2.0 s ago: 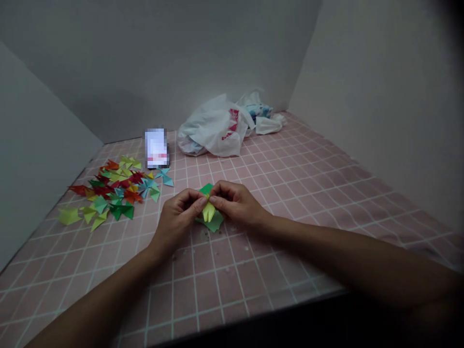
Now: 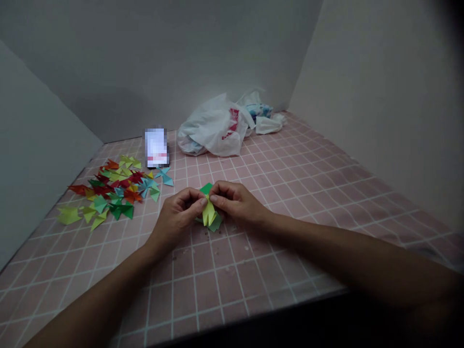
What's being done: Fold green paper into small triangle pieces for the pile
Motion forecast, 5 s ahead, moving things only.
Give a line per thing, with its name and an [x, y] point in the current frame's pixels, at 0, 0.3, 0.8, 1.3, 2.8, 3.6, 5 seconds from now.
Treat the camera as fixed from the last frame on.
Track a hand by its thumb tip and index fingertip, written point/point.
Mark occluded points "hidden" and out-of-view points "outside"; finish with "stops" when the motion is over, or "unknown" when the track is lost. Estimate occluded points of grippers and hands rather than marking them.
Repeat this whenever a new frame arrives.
yellow folded origami paper: [208, 212] [208, 213] [210, 214] [209, 215] [213, 216] [204, 197] [206, 196]
left hand: [208, 201]/[206, 204] [209, 203]/[206, 206] [213, 205]/[209, 210] [212, 205]/[206, 210] [211, 206]/[208, 213] [199, 199]/[195, 201] [201, 202]/[205, 203]
right hand: [208, 199]/[211, 203] [208, 202]/[212, 205] [209, 200]/[214, 204] [209, 202]/[212, 202] [210, 195]/[218, 205] [209, 196]/[215, 193] [208, 194]/[211, 196]

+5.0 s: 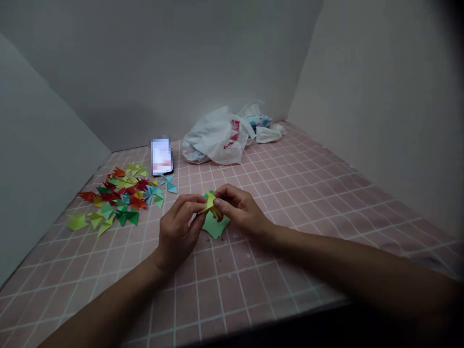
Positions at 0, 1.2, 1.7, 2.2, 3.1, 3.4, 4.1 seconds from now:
left hand: [204, 210]/[208, 210] [206, 205]/[207, 206] [196, 195]/[201, 200] [207, 205]/[205, 193] [212, 210]/[208, 208] [214, 210]/[209, 207] [207, 204]/[199, 197]
right hand: [212, 201]/[214, 204] [211, 205]/[207, 197] [216, 203]/[218, 205] [215, 206]/[212, 213] [212, 211]/[215, 206] [212, 210]/[216, 206] [213, 210]/[212, 213]

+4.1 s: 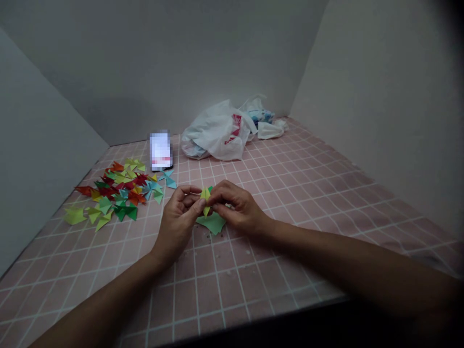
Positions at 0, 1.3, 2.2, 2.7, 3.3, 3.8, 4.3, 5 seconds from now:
yellow folded origami paper: [206, 201] [209, 199] [204, 199] [203, 195] [205, 203] [207, 211] [209, 207] [209, 206]
left hand: [207, 199]/[199, 192] [203, 197]/[201, 204] [200, 193]/[199, 203] [193, 187]/[196, 200] [206, 198]/[203, 206] [211, 202]/[205, 212] stops
right hand: [214, 206]/[212, 209] [215, 193]/[222, 202] [208, 202]/[216, 211] [210, 197]/[219, 204] [205, 207]/[212, 206] [206, 208]/[216, 214] [206, 202]/[215, 211] [205, 201]/[215, 211]

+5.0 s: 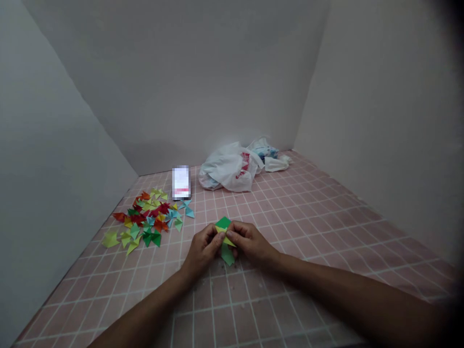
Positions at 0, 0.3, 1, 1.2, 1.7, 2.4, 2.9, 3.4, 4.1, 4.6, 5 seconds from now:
yellow folded origami paper: [225, 238] [222, 238] [221, 234] [222, 231] [226, 227] [224, 228] [224, 229] [227, 231] [226, 238] [226, 231] [226, 231]
left hand: [225, 233]/[221, 243] [222, 231]/[218, 244] [218, 227]/[212, 243] [211, 222]/[209, 238] [221, 231]/[222, 234] [223, 230]/[223, 238] [225, 230]/[225, 237] [228, 235]/[224, 233] [224, 235]/[220, 232] stops
right hand: [223, 234]/[230, 242] [222, 236]/[229, 245] [220, 237]/[231, 246] [224, 231]/[234, 240] [229, 218]/[232, 234] [227, 228]/[228, 232] [227, 230]/[229, 232] [226, 235]/[232, 238] [229, 236]/[227, 235] [232, 229]/[229, 227] [228, 234]/[230, 235]

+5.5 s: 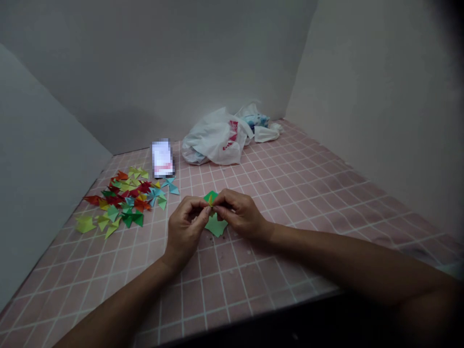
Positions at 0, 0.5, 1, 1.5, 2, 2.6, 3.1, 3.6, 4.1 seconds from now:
right hand: [214, 208]/[216, 213] [211, 203]/[217, 210] [213, 202]/[216, 206] [211, 208]/[214, 210] [212, 209]/[215, 211] [212, 205]/[216, 204] [211, 204]/[216, 209] stops

